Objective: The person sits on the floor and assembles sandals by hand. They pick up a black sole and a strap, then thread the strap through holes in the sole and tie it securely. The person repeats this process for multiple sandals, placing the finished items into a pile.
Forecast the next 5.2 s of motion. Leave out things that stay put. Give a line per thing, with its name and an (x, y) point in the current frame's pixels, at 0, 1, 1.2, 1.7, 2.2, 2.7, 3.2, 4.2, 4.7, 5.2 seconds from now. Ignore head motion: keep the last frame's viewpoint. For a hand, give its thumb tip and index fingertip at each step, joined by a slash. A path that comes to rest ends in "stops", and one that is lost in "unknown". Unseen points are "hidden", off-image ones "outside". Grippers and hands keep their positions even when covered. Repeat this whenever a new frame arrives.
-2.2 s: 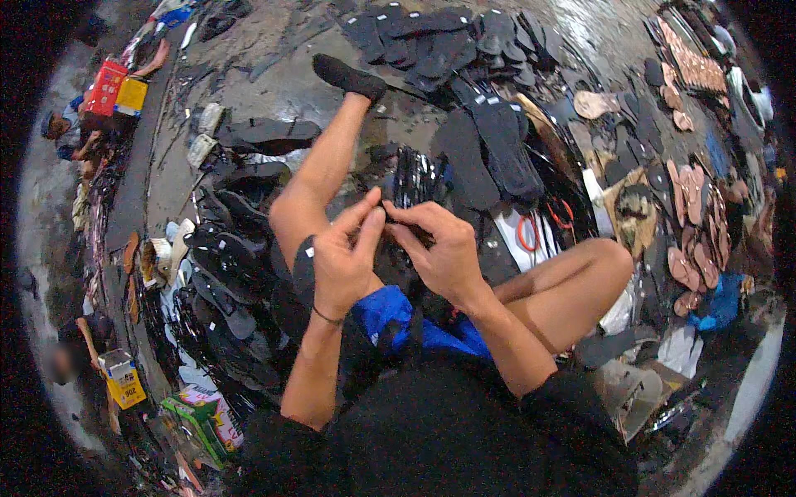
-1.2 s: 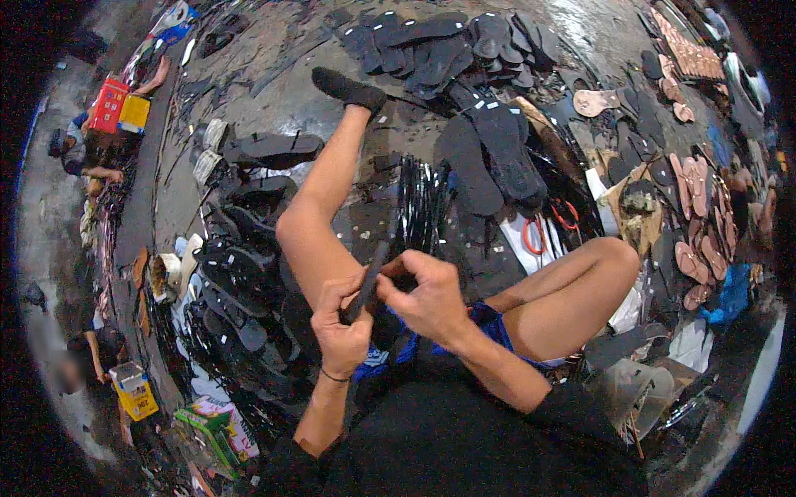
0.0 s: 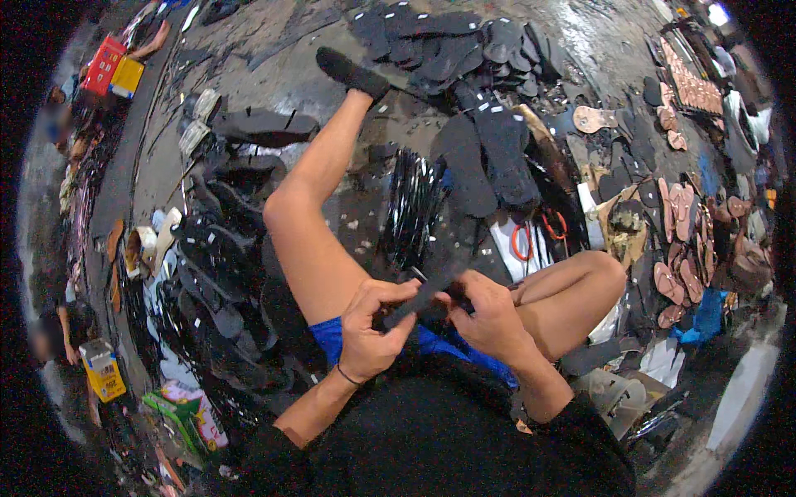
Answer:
black sandal sole: (425, 293) (375, 200) (377, 200) (396, 244) (337, 289) (364, 293) (371, 248) (392, 231) (395, 254) hidden
glossy black sandal strap: (450, 296) (440, 191) (438, 194) (473, 233) (377, 288) (398, 296) (390, 242) (390, 188) (399, 220) hidden
black sandal sole: hidden hidden hidden hidden hidden hidden hidden (507, 158) (507, 158) (384, 155)
left hand: (409, 308)/(401, 292) (395, 274)/(380, 241) (396, 277)/(381, 246) (374, 297)/(370, 267) (343, 291)/(334, 282) (376, 312)/(366, 277) (358, 274)/(341, 247) (392, 256)/(389, 230) (391, 263)/(365, 225) (286, 188)/(254, 172)
right hand: (441, 298)/(446, 279) (418, 259)/(426, 251) (415, 268)/(423, 257) (454, 238)/(464, 206) (391, 287)/(390, 275) (391, 303)/(399, 296) (435, 255)/(444, 222) (418, 268)/(411, 263) (407, 207)/(410, 178) (428, 215)/(425, 190)

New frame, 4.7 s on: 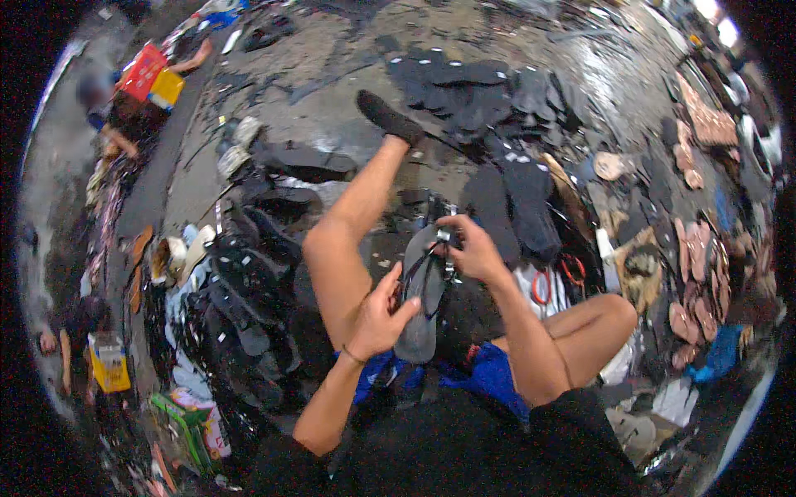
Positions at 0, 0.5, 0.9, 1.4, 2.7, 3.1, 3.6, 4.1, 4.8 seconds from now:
black sandal sole: (531, 209) (420, 200) (352, 327) (335, 307) (354, 328) (379, 321) (396, 323) (391, 324) (407, 320)
glossy black sandal strap: hidden hidden (456, 247) (456, 250) (442, 273) (394, 322) (431, 330) (419, 322) (423, 321)
left hand: (420, 300)/(397, 263) (329, 222)/(297, 203) (338, 308)/(289, 277) (447, 238)/(452, 223) (342, 283)/(308, 261) (376, 331)/(362, 308) (394, 338)/(382, 318) (392, 331)/(382, 325) (397, 333)/(403, 309)
right hand: (437, 250)/(442, 223) (456, 258)/(454, 234) (459, 248)/(466, 251) (452, 272)/(449, 270) (447, 283)/(446, 270) (395, 323)/(398, 313) (417, 333)/(420, 320) (406, 320)/(414, 311) (421, 329)/(422, 320)

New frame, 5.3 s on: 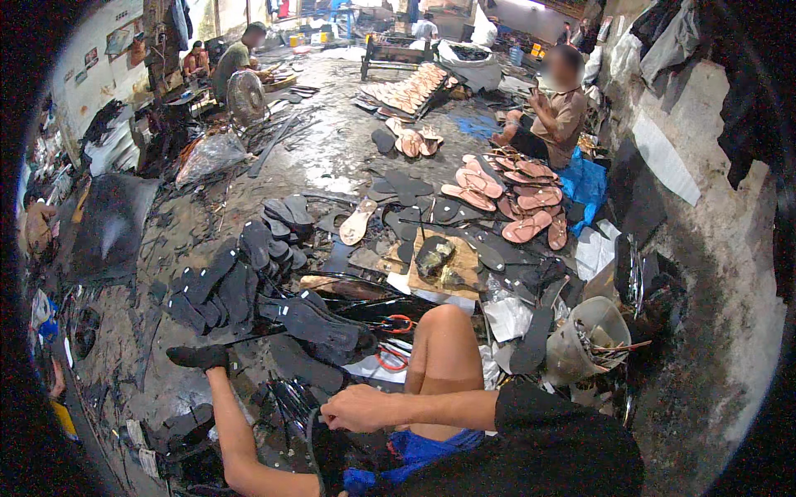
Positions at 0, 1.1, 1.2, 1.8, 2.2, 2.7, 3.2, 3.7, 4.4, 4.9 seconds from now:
black sandal sole: (326, 450) (255, 428) (255, 431) (262, 419) (275, 421) (298, 476) (323, 487) (287, 461) (262, 440) (193, 479)
glossy black sandal strap: hidden (276, 414) (275, 415) (282, 404) (293, 401) (328, 474) (344, 475) (296, 445) (244, 422) (185, 475)
black sandal sole: (318, 326) (318, 326) (318, 326) (318, 326) (318, 326) (318, 326) (318, 326) (318, 326) (318, 326) (246, 467)
left hand: outside/(334, 485) (305, 462)/(295, 451) (305, 462)/(296, 452) (305, 452)/(296, 443) (311, 457)/(303, 448) outside/(273, 494) (335, 486)/(326, 480) (305, 486)/(286, 477) (266, 449)/(250, 445) (239, 469)/(215, 468)
right hand: (334, 428)/(335, 420) (315, 451)/(318, 444) (315, 452)/(318, 445) (322, 448)/(329, 441) (327, 452)/(326, 442) (339, 397)/(332, 388) (343, 476)/(340, 470) (327, 443)/(315, 408) (297, 382)/(278, 355) (289, 443)/(283, 431)

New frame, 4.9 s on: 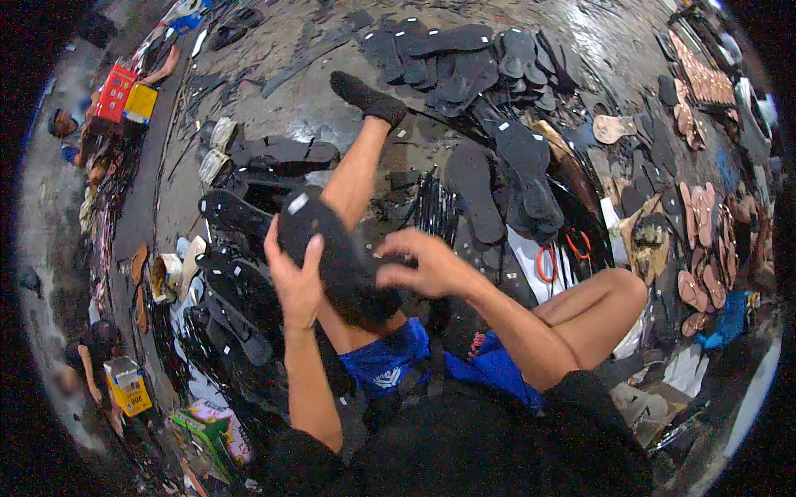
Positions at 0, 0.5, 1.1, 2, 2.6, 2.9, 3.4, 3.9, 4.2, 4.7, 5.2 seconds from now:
black sandal sole: (333, 255) (356, 336) (356, 336) (348, 334) (399, 317) (398, 306) (423, 321) (429, 285) (442, 259) (400, 228) (410, 236)
glossy black sandal strap: hidden (460, 205) (429, 230) (401, 285) (420, 297) (399, 291) (417, 290) (448, 269) (463, 231) (459, 196) (457, 209)
left hand: (318, 246)/(287, 223) (386, 267)/(374, 247) (418, 200)/(413, 186) (350, 309)/(319, 285) (389, 317)/(382, 301) (378, 305)/(372, 290) (408, 313)/(406, 282) (422, 322)/(406, 305) (425, 296)/(407, 279) (409, 279)/(392, 240) (416, 285)/(405, 257)
right hand: (397, 255)/(400, 236) (454, 210)/(460, 209) (440, 244)/(435, 233) (407, 293)/(408, 281) (406, 308)/(416, 297) (393, 303)/(398, 295) (412, 304)/(417, 293) (456, 270)/(457, 261) (459, 245)/(463, 238) (446, 281)/(449, 271) (437, 291)/(445, 278)

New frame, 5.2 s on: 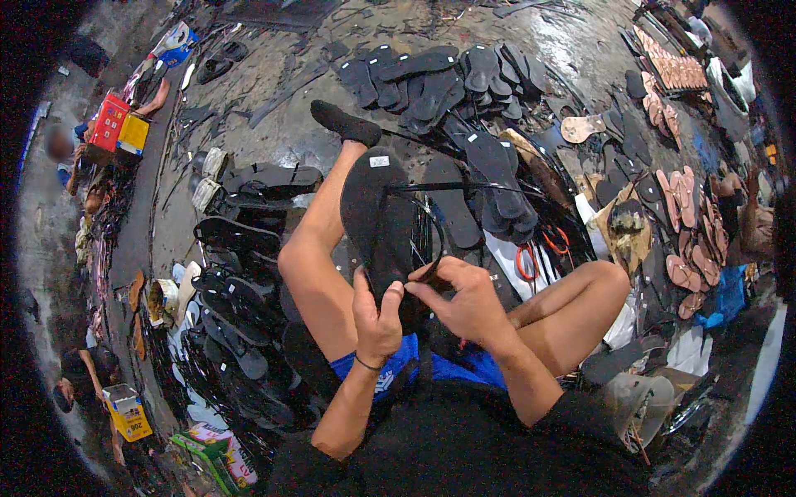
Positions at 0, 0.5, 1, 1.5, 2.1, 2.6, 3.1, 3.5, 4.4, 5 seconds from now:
black sandal sole: (379, 230) (401, 275) (361, 321) (374, 325) (385, 323) (376, 315) (432, 288) (391, 255) (232, 262) (232, 262)
glossy black sandal strap: (425, 209) (469, 241) (397, 313) (406, 327) (409, 317) (403, 309) (440, 254) (390, 216) (231, 256) (231, 256)
dark grey-black sandal sole: (451, 203) (451, 203) (451, 203) (451, 203) (451, 203) (451, 203) (451, 203) (451, 203) (329, 318) (339, 345)
glossy black sandal strap: hidden hidden hidden hidden hidden hidden hidden hidden (385, 239) (335, 258)
left hand: (395, 283)/(383, 259) (366, 327)/(359, 293) (380, 330)/(373, 316) (387, 336)/(383, 305) (387, 336)/(387, 303) (382, 320)/(376, 291) (434, 321)/(417, 285) (390, 276)/(384, 254) (311, 306)/(277, 283) (303, 231)/(281, 216)
right hand: (414, 286)/(421, 274) (478, 230)/(476, 214) (404, 318)/(407, 310) (400, 335)/(406, 323) (396, 323)/(403, 315) (400, 313)/(406, 295) (448, 239)/(448, 207) (413, 286)/(403, 283) (386, 256)/(398, 244) (375, 257)/(375, 252)

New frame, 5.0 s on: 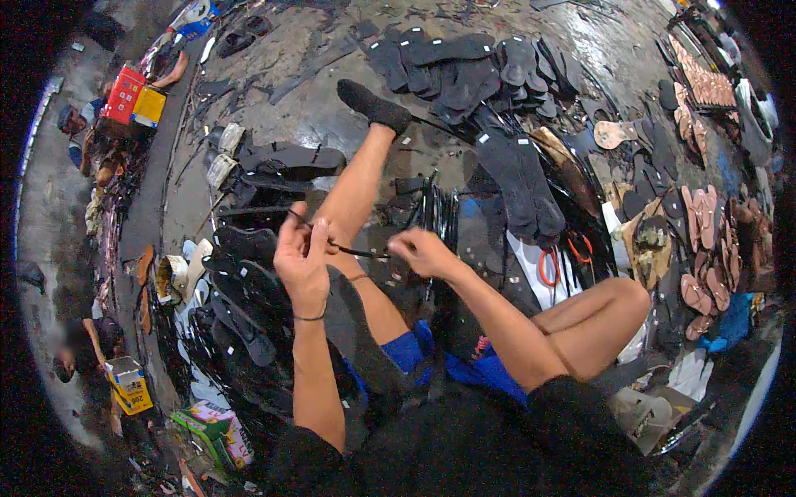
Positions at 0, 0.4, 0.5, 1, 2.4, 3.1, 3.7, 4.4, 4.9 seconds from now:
dark grey-black sandal sole: (354, 335) (354, 335) (354, 335) (354, 335) (354, 335) (354, 335) (355, 329) (383, 310) (401, 304)
glossy black sandal strap: (354, 251) (356, 270) (368, 257) (390, 276) (355, 274) (405, 281) (390, 286) (434, 284) (425, 296)
left hand: (324, 223)/(301, 205) (333, 241)/(324, 223) (347, 238)/(338, 219) (369, 244)/(363, 225) (312, 245)/(305, 230) (390, 272)/(379, 248) (352, 315)/(313, 294) (380, 303)/(363, 276) (398, 318)/(392, 286)
right hand: (395, 250)/(395, 245) (400, 222)/(399, 215) (396, 251)/(391, 244) (403, 280)/(392, 275) (470, 259)/(471, 247) (413, 295)/(412, 277) (397, 295)/(399, 283) (430, 288)/(433, 280) (417, 306)/(421, 293)

